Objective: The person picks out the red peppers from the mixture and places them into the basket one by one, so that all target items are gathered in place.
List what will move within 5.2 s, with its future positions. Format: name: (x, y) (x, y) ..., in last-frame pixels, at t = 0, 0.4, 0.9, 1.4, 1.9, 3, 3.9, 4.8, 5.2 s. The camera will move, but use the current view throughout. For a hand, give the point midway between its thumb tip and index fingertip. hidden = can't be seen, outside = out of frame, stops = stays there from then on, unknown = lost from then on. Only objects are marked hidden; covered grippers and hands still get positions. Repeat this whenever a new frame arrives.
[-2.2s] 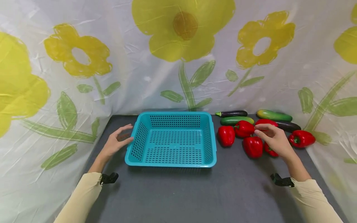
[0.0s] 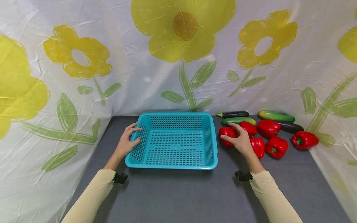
red bell pepper: (226, 136) (226, 136) (226, 136) (227, 137) (228, 136) (227, 127) (205, 121) (188, 123) (179, 125)
right hand: (219, 128) (218, 130) (219, 130) (219, 131) (220, 129) (222, 120) (200, 115) (183, 118) (176, 119)

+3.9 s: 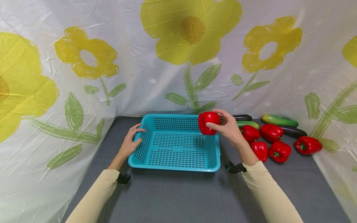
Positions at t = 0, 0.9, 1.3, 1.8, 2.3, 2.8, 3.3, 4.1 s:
red bell pepper: (209, 123) (192, 125) (183, 126) (176, 128) (171, 131) (169, 134) stops
right hand: (204, 117) (187, 120) (179, 121) (173, 123) (168, 126) (166, 129) stops

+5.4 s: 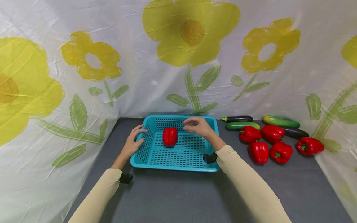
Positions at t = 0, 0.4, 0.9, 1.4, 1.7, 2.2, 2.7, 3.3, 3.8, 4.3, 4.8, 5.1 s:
right hand: (178, 126) (185, 125) (195, 125) (210, 125) (223, 125) (238, 129) (252, 133) (253, 139) (251, 143) (248, 145) stops

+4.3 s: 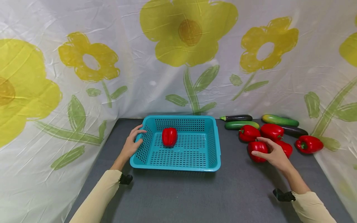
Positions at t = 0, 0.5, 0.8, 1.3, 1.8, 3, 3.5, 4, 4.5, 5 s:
red bell pepper: (258, 151) (256, 152) (256, 152) (255, 146) (253, 143) (237, 132) (228, 129) (223, 126) (215, 126) (206, 125)
right hand: (247, 144) (246, 145) (246, 144) (247, 139) (247, 136) (232, 125) (223, 122) (218, 121) (210, 121) (201, 120)

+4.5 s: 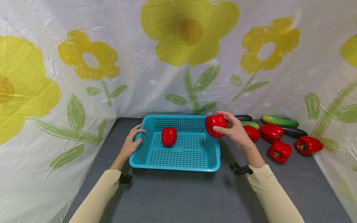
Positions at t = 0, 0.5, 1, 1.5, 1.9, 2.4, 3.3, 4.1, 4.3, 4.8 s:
red bell pepper: (215, 126) (206, 125) (196, 125) (190, 125) (186, 126) (185, 129) (184, 132) (184, 133) (184, 134) (186, 136)
right hand: (210, 121) (201, 120) (190, 119) (184, 119) (179, 120) (177, 123) stops

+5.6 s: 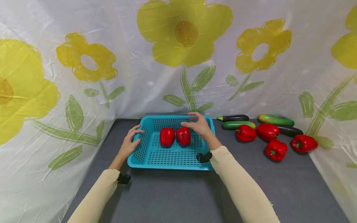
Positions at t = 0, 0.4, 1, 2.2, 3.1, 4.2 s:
right hand: (179, 119) (183, 118) (195, 120) (230, 131) (240, 128) (236, 129)

